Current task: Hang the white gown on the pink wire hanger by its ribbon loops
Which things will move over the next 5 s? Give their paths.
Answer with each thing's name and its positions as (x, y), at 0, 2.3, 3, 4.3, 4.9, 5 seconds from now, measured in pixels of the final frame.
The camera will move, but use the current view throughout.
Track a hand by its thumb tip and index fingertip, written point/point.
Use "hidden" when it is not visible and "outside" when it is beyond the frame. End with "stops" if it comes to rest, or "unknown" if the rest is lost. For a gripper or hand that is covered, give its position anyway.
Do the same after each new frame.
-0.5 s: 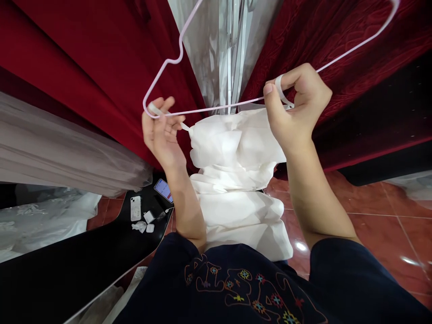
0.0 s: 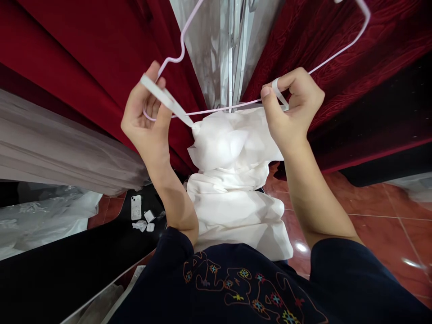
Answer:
pink wire hanger: (243, 103) (242, 100) (238, 105) (234, 103) stops
left hand: (172, 99)/(156, 71) (152, 103)/(170, 118) (184, 114)/(201, 111) (146, 105)/(173, 98) (142, 109)/(178, 115) (142, 108)/(178, 115)
right hand: (269, 90)/(271, 101) (326, 58)/(309, 58) (249, 109)/(249, 110) (247, 107)/(250, 108) (302, 65)/(327, 35) (304, 65)/(330, 34)

